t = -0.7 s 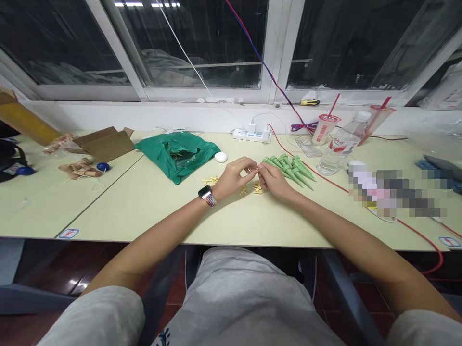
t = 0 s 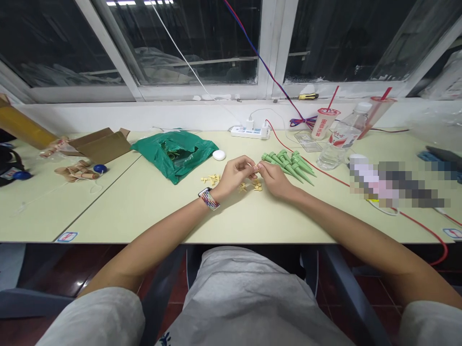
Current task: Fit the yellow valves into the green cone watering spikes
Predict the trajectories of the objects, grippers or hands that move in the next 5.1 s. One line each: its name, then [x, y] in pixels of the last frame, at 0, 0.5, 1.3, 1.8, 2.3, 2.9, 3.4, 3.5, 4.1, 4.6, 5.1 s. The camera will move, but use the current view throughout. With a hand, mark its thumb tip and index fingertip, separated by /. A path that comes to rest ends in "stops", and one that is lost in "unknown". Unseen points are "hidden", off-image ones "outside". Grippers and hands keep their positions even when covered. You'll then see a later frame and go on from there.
small yellow valve: [256, 170] [249, 177] [258, 167] [258, 166] [256, 165] [257, 168] [258, 166] [258, 165] [256, 173] [255, 178] hidden
left hand: [261, 168]/[257, 169] [257, 171]/[255, 171] [258, 168]/[259, 169] [259, 168]/[260, 171] [257, 167]/[255, 172] [254, 157]/[243, 181] [252, 157]/[246, 175] [252, 157]/[248, 174] [241, 167]/[239, 169] [237, 173]/[236, 174] [245, 185]/[244, 181]
right hand: [257, 164]/[262, 177] [250, 175]/[256, 182] [262, 161]/[265, 175] [260, 166]/[266, 176] [259, 161]/[265, 174] [260, 169]/[259, 173] [260, 168]/[258, 168] [260, 168]/[258, 168] [257, 174]/[255, 174] [257, 177]/[253, 178] [253, 188]/[251, 182]

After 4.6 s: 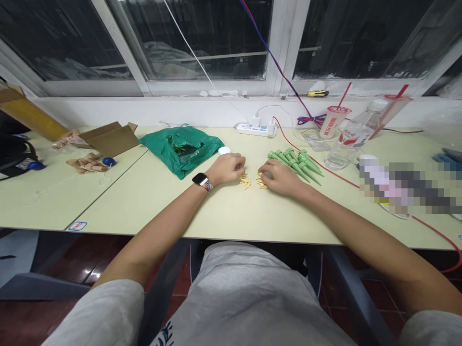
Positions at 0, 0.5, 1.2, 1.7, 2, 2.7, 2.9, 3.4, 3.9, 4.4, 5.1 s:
small yellow valve: hidden hidden hidden [223, 173] [223, 167] [262, 160] [262, 161] [263, 161] [262, 163] [263, 164] [261, 168]
left hand: [242, 170]/[241, 171] [250, 182]/[249, 178] [232, 162]/[237, 163] [224, 175]/[225, 174] [224, 168]/[223, 167] [261, 163]/[269, 155] [258, 164]/[262, 162] [259, 165]/[263, 165] [264, 162]/[261, 171] [263, 160]/[260, 172] [263, 173]/[263, 174]
right hand: [263, 175]/[258, 175] [258, 185]/[256, 179] [260, 183]/[256, 179] [262, 173]/[257, 170] [262, 172]/[258, 171] [260, 161]/[262, 163] [261, 158]/[264, 164] [262, 157]/[266, 170] [262, 159]/[272, 172] [262, 157]/[272, 172] [263, 158]/[274, 177]

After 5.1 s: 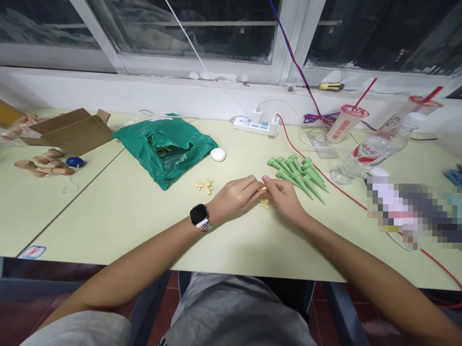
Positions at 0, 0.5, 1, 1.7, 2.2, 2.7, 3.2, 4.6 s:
left hand: [264, 195]/[264, 195] [264, 192]/[265, 194] [266, 186]/[260, 196] [261, 174]/[249, 203] [257, 175]/[248, 189] [248, 173]/[243, 183] [235, 186]/[237, 188] [212, 183]/[212, 182]
right hand: [265, 178]/[276, 198] [266, 177]/[272, 196] [266, 173]/[269, 190] [266, 189]/[265, 190] [264, 186]/[263, 185] [265, 186]/[264, 185] [266, 190]/[263, 191] [271, 184]/[261, 183]

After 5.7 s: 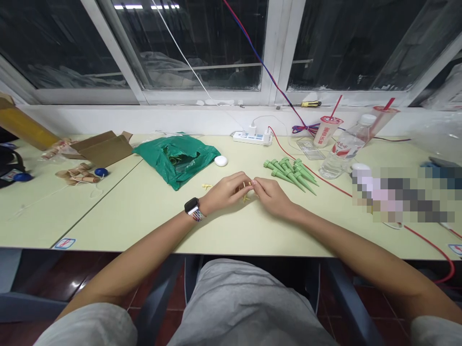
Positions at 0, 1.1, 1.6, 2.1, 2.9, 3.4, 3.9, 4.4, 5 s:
left hand: [252, 189]/[251, 190] [249, 192]/[253, 192] [250, 189]/[251, 194] [250, 180]/[248, 185] [249, 183]/[249, 186] [250, 183]/[249, 187] [251, 183]/[250, 186] [251, 181]/[252, 180] [251, 182]/[248, 185]
right hand: [252, 182]/[258, 194] [254, 191]/[258, 196] [254, 193]/[257, 198] [254, 184]/[252, 185] [254, 186]/[255, 185] [254, 188]/[254, 185] [253, 186]/[254, 186] [260, 185]/[252, 187] [257, 186]/[253, 184]

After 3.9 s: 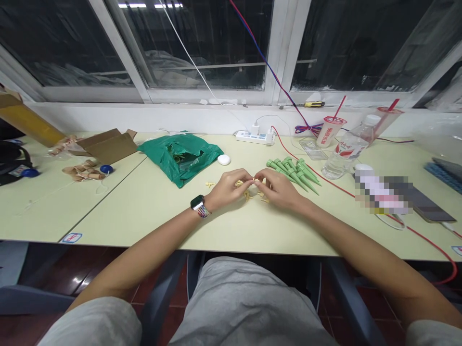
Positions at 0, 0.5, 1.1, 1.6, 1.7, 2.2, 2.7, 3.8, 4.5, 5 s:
small yellow valve: hidden hidden hidden hidden hidden hidden [213, 183] [219, 171] [244, 178] [252, 180]
left hand: [254, 182]/[253, 185] [255, 179]/[255, 179] [254, 180]/[251, 183] [240, 180]/[242, 182] [240, 181]/[242, 183] [223, 174]/[224, 176] [209, 186]/[214, 183] [219, 174]/[223, 171] [245, 180]/[246, 175] [253, 182]/[253, 179]
right hand: [256, 184]/[257, 184] [263, 183]/[255, 185] [260, 184]/[256, 182] [265, 184]/[261, 185] [265, 185]/[261, 185] [269, 179]/[263, 181] [267, 181]/[256, 178] [265, 179]/[259, 185] [262, 179]/[256, 182] [253, 180]/[256, 187]

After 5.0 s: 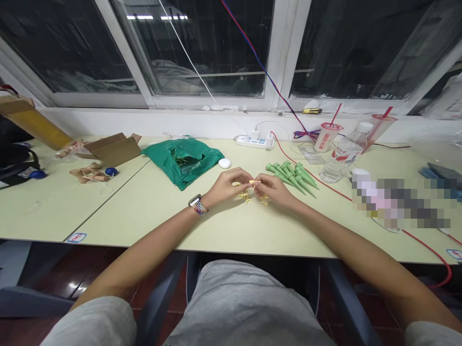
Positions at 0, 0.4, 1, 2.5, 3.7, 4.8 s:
left hand: [253, 184]/[252, 182] [248, 186]/[253, 186] [252, 186]/[248, 194] [250, 177]/[241, 190] [255, 183]/[259, 179] [218, 190]/[219, 187]
right hand: [253, 183]/[256, 190] [251, 185]/[254, 191] [251, 193]/[254, 196] [254, 181]/[258, 180] [271, 169]/[269, 174] [266, 178]/[266, 185]

